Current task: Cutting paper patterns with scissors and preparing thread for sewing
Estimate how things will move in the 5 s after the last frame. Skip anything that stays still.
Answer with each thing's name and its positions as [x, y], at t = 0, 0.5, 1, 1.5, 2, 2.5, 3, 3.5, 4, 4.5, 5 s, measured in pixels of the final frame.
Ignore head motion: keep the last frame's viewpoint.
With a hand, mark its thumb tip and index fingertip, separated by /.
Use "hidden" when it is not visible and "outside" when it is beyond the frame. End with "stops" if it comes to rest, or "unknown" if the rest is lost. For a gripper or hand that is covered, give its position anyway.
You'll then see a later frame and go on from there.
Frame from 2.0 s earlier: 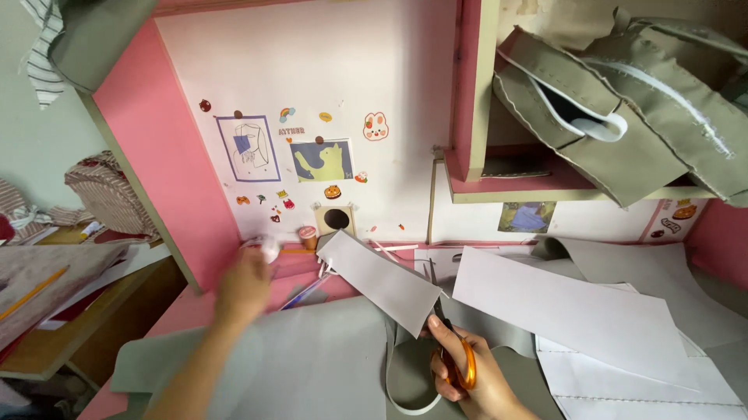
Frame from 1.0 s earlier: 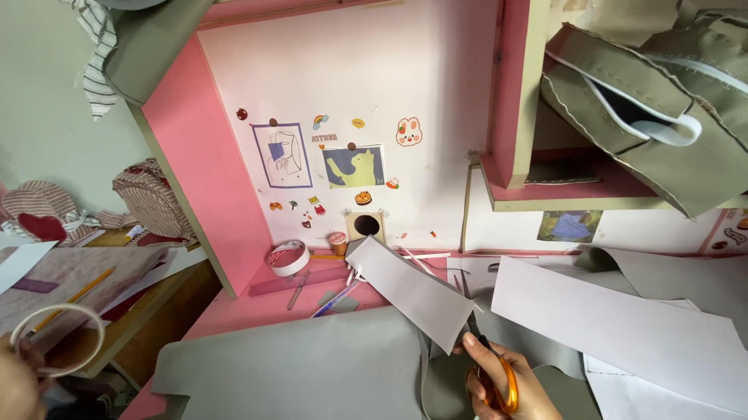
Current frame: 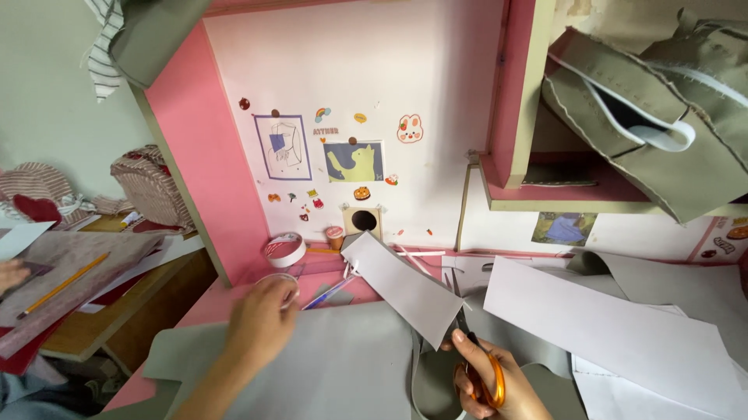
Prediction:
orange-handled scissors: [471, 348] [471, 350] [471, 353] [470, 356] [472, 350] [467, 349] [470, 348] [476, 347] [457, 360] [460, 365] [461, 367]
white paper pattern on grey fabric strip: [402, 288] [403, 291] [402, 294] [400, 293] [404, 290] [402, 290] [403, 286] [404, 274] [380, 270] [380, 263] [377, 262]
thin white tape roll: [276, 293] [269, 295] outside outside hidden hidden hidden hidden hidden hidden hidden
left hand: [289, 303]/[291, 301] [257, 316]/[264, 316] outside outside/[9, 351] unknown
right hand: [456, 330]/[440, 353] [456, 338]/[444, 356] [451, 341]/[439, 362] [450, 343]/[439, 364] [454, 338]/[441, 357] [448, 340]/[437, 359] [451, 337]/[438, 357] [449, 343]/[467, 366] [434, 372]/[434, 376] stops

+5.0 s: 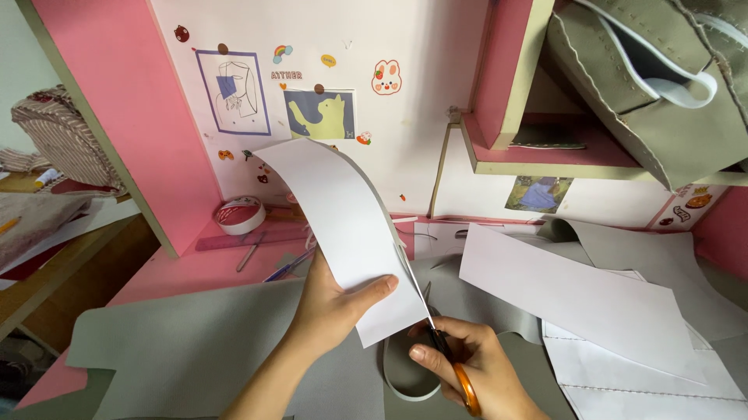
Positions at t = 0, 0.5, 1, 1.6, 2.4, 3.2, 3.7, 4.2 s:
white paper pattern on grey fabric strip: [348, 229] [346, 230] [348, 231] [349, 234] [365, 240] [361, 239] stops
left hand: [393, 279]/[373, 242] [391, 277]/[372, 240] [391, 277]/[370, 242] [388, 274]/[364, 236] [400, 280]/[371, 235] [396, 279]/[369, 237] [391, 274]/[363, 237] [389, 271]/[362, 227]

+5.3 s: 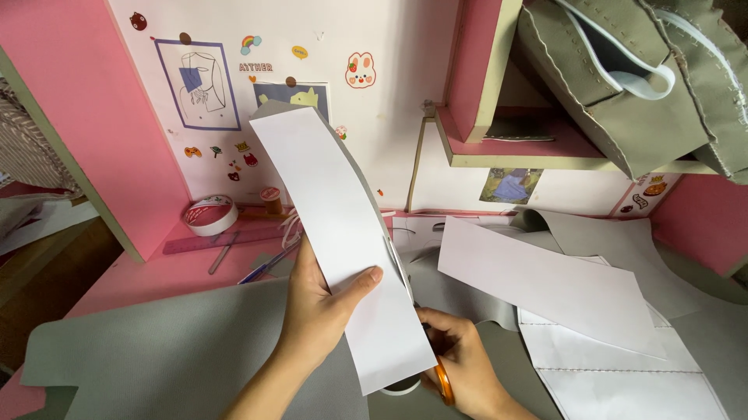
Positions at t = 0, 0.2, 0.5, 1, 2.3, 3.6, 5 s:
orange-handled scissors: [427, 341] [426, 340] [426, 340] [425, 340] [423, 328] [422, 325] [409, 296]
white paper pattern on grey fabric strip: [346, 243] [345, 241] [345, 241] [345, 245] [353, 251] [354, 260] [359, 263]
left hand: [378, 270]/[345, 224] [378, 270]/[345, 224] [376, 269]/[344, 223] [374, 269]/[341, 223] [382, 276]/[356, 244] [374, 269]/[352, 244] [374, 272]/[348, 236]

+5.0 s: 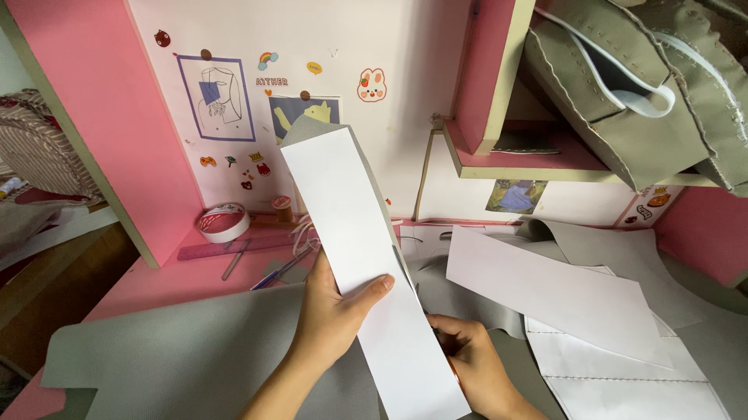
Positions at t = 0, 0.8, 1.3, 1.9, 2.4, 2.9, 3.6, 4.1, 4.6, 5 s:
orange-handled scissors: [420, 303] [429, 335] [421, 307] [419, 303] [421, 309] [431, 335] [435, 336] [434, 334] stops
white paper pattern on grey fabric strip: [373, 271] [369, 280] [377, 286] [376, 288] [374, 287] [376, 296] [387, 302] [386, 302] [382, 303] [383, 312]
left hand: [388, 280]/[362, 245] [378, 270]/[353, 239] [391, 276]/[365, 243] [389, 276]/[362, 241] [387, 276]/[361, 239] [381, 271]/[360, 247] [391, 278]/[370, 251] [390, 277]/[368, 248] [388, 278]/[364, 250] [381, 272]/[370, 261]

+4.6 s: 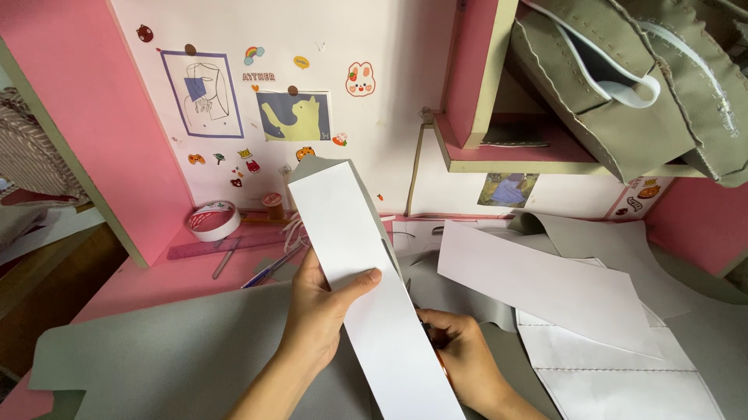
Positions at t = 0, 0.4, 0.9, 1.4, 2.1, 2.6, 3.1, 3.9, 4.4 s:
orange-handled scissors: [422, 323] [422, 326] [414, 303] [414, 302] [419, 332] stops
white paper pattern on grey fabric strip: [373, 299] [374, 308] [380, 311] [380, 312] [372, 315] [382, 320] [382, 319] [376, 319] [387, 332]
left hand: [378, 274]/[354, 246] [371, 268]/[360, 257] [381, 276]/[369, 266] [380, 276]/[367, 263] [371, 266]/[364, 262] [390, 281]/[377, 272] [389, 280]/[376, 272] [374, 266]/[366, 261] [383, 277]/[374, 269]
right hand: [416, 357]/[389, 328] [402, 355]/[388, 333] [406, 349]/[392, 329] [409, 351]/[391, 326] [400, 356]/[386, 336] stops

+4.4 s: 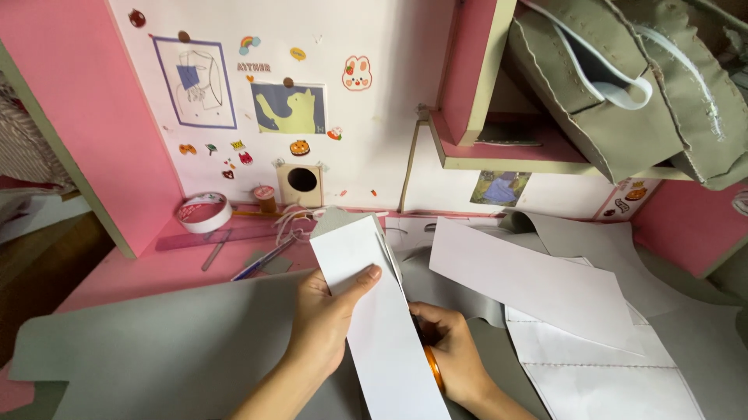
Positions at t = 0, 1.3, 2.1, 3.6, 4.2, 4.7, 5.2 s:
left hand: [376, 271]/[368, 262] [374, 269]/[365, 263] [389, 279]/[383, 270] [378, 272]/[375, 268] [376, 271]/[373, 268] [369, 266]/[361, 271] [380, 273]/[374, 279]

